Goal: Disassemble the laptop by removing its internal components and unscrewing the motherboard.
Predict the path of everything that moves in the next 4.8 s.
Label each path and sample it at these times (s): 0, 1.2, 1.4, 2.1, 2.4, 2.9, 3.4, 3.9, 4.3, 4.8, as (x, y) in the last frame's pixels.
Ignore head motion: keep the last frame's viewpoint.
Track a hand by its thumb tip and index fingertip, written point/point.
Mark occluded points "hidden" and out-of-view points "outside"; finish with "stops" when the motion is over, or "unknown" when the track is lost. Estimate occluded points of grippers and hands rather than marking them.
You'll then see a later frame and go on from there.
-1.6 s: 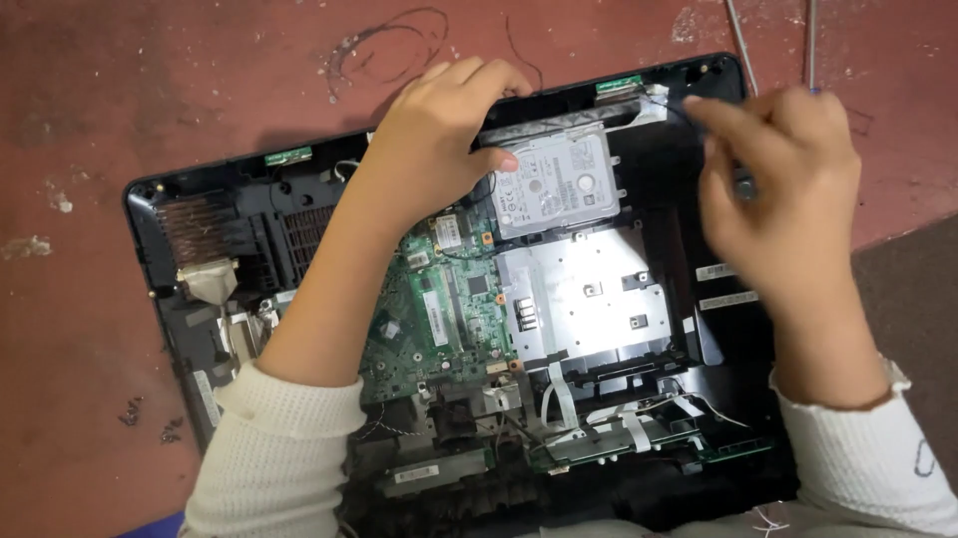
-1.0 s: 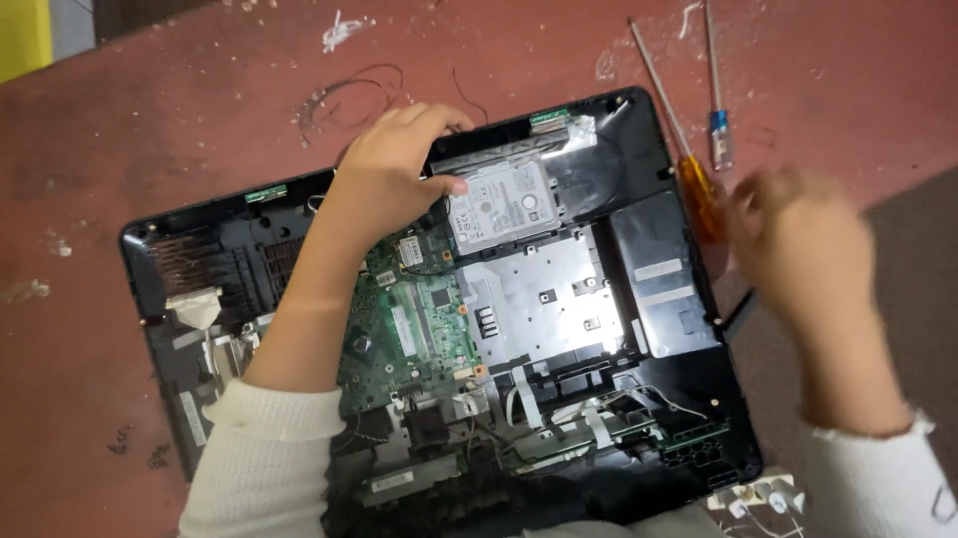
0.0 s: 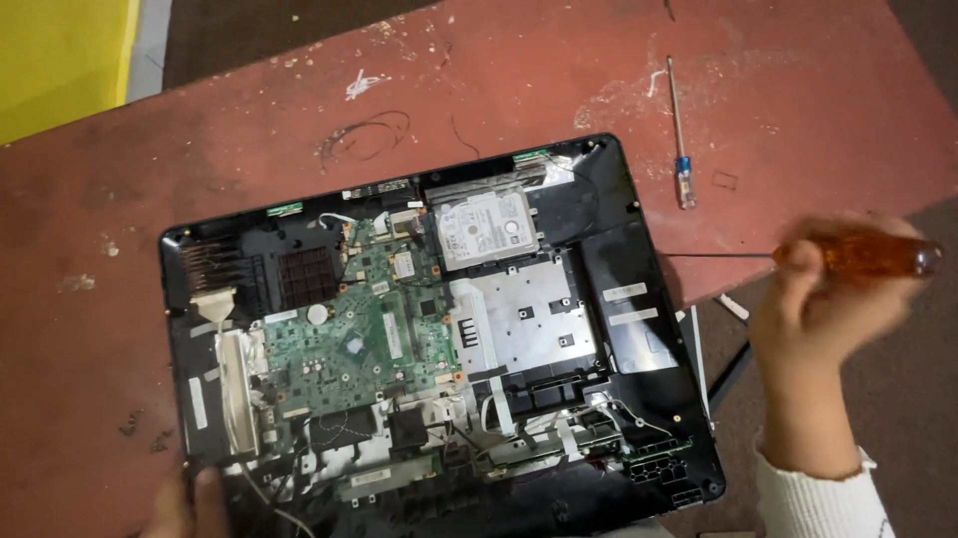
orange-handled screwdriver: (793, 256) (88, 308) (101, 269) (111, 264) (116, 244) (142, 300) (437, 379) (541, 441) (531, 488) (482, 499)
small black screw: hidden hidden (49, 354) (48, 341) (39, 345) (108, 403) (340, 401) (385, 432) (380, 444) (387, 440)
left hand: (216, 497)/(193, 462) (214, 478)/(198, 449) (207, 478)/(198, 453) (204, 480)/(203, 449) (195, 484)/(203, 450) (103, 457)/(48, 463) (287, 438)/(276, 437) (370, 445)/(370, 436) (370, 451)/(374, 446) (391, 446)/(388, 428)
right hand: (806, 252)/(848, 225) (91, 366)/(101, 358) (82, 323)/(77, 322) (69, 315)/(68, 313) (66, 305)/(71, 303) (158, 331)/(181, 320) (434, 363)/(432, 356) (515, 405)/(516, 391) (519, 426)/(519, 409) (501, 442)/(510, 419)

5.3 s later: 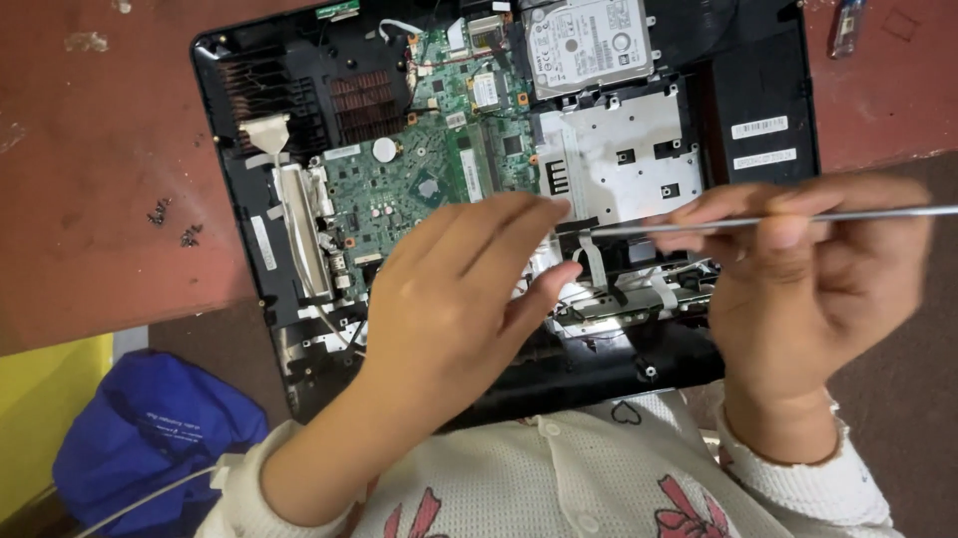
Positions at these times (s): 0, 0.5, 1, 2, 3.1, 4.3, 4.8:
orange-handled screwdriver: (883, 214) outside outside outside outside outside outside
small black screw: (584, 232) outside outside (652, 18) hidden hidden hidden
left hand: (575, 266)/(557, 209) (632, 109)/(613, 52) (615, 131)/(606, 64) (641, 80)/(613, 73) outside outside outside
right hand: (779, 211)/(789, 201) outside outside outside outside/(720, 3) outside/(735, 2) outside

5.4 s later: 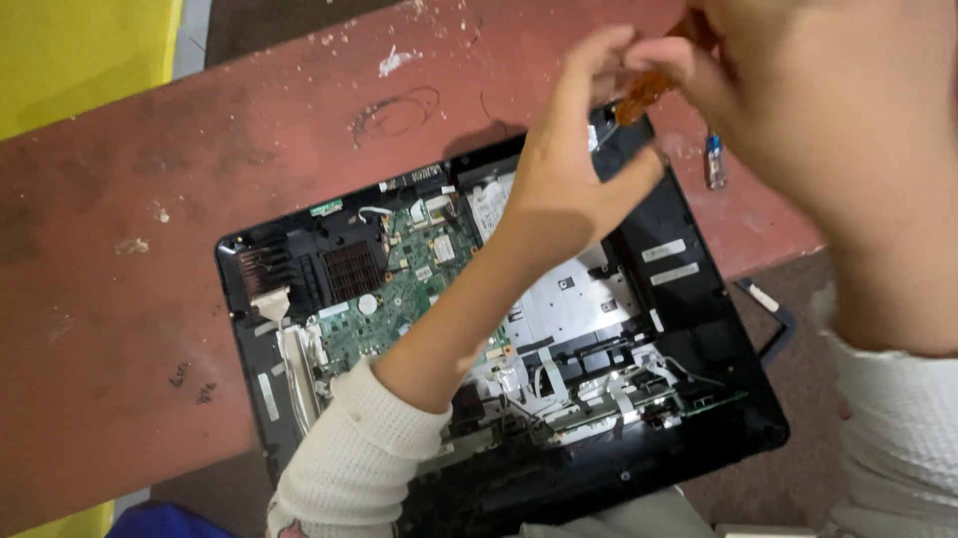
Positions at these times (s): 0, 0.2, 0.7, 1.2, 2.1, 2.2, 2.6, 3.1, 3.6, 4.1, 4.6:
orange-handled screwdriver: (635, 102) (637, 81) (639, 90) (646, 79) (636, 94) (636, 99) (677, 71) (670, 87) (672, 111) (707, 98) (656, 101)
left hand: (675, 133)/(637, 46) (624, 110)/(647, 62) (618, 88)/(648, 37) (635, 79)/(652, 78) (612, 90)/(635, 100) (624, 105)/(627, 55) (707, 102)/(701, 61) (648, 100)/(632, 50) (625, 142)/(670, 113) (348, 280)/(350, 230) (283, 385)/(243, 361)
right hand: (651, 16)/(716, 14) (628, 47)/(738, 77) outside/(695, 29) (681, 38)/(668, 22) (651, 52)/(692, 57) (633, 18)/(709, 58) (697, 81)/outside (676, 4)/(755, 56) (639, 136)/(687, 85) (650, 79)/(679, 95) (610, 140)/(605, 147)

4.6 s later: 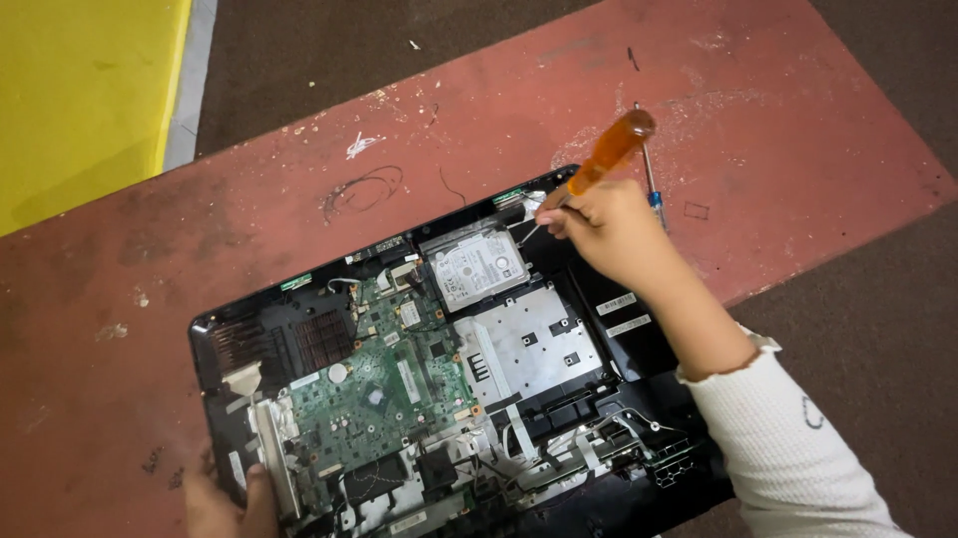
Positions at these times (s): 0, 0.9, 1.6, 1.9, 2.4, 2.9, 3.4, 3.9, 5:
orange-handled screwdriver: (584, 179) (636, 161) (362, 347) (200, 332) (198, 347) (240, 310) (652, 245) (708, 243) (694, 295)
small black screw: hidden hidden hidden hidden (131, 405) (139, 374) (477, 261) (538, 271) (488, 328)
left hand: (254, 469)/(215, 446) (248, 478)/(195, 464) (287, 483)/(228, 453) (273, 483)/(220, 446) (280, 479)/(229, 449) (293, 475)/(241, 439) (281, 472)/(226, 431) (487, 317)/(488, 286) (505, 323)/(472, 329)
right hand: (549, 214)/(545, 220) (566, 203)/(568, 207) (282, 348)/(286, 344) (144, 378)/(156, 371) (154, 381)/(157, 383) (190, 339)/(210, 338) (565, 250)/(583, 252) (641, 248)/(637, 254) (616, 302)/(619, 310)

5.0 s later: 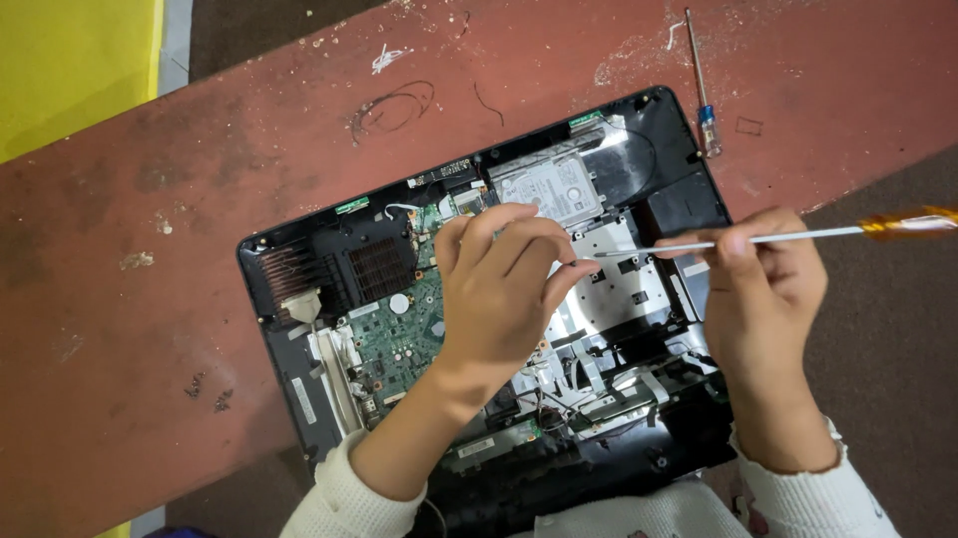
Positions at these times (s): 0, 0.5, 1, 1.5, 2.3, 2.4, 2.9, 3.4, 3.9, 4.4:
orange-handled screwdriver: (831, 232) (838, 272) (853, 284) (840, 290) (809, 97) (806, 96) (751, 113) (742, 122) (741, 131) (717, 129)
small black screw: (578, 260) (578, 267) (588, 274) (593, 274) (616, 159) (617, 162) (602, 176) (598, 176) (599, 183) (603, 186)
left hand: (595, 256)/(561, 261) (604, 268)/(567, 269) (618, 268)/(578, 268) (619, 276)/(581, 272) (549, 244)/(504, 190) (547, 242)/(504, 191) (539, 234)/(509, 190) stops
right hand: (729, 237)/(727, 246) (720, 266)/(727, 270) (723, 274)/(731, 280) (725, 278)/(726, 280) (708, 120)/(707, 132) (708, 122)/(701, 132) (676, 142)/(675, 147) (669, 144)/(673, 152) (658, 156)/(667, 159) (650, 156)/(645, 164)

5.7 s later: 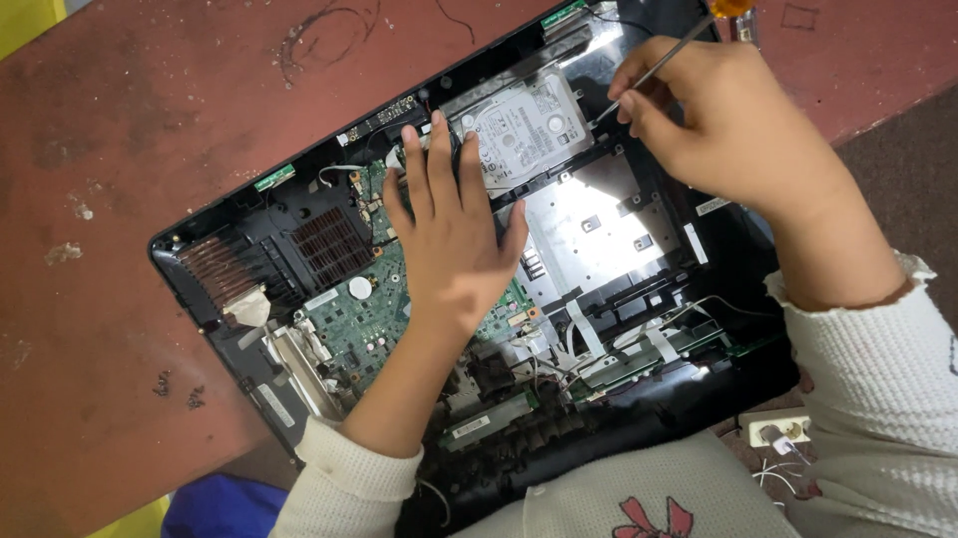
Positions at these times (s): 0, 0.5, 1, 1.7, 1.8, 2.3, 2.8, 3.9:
orange-handled screwdriver: (707, 21) (697, 19) (686, 36) (719, 26) (720, 24) (718, 23) (728, 30) (709, 24)
right hand: (629, 99)/(620, 93) (609, 107)/(627, 65) (609, 92)/(636, 92) (652, 78)/(647, 89) (639, 78)/(650, 78) (669, 62)/(637, 74) (641, 71)/(648, 58) (635, 54)/(669, 80)

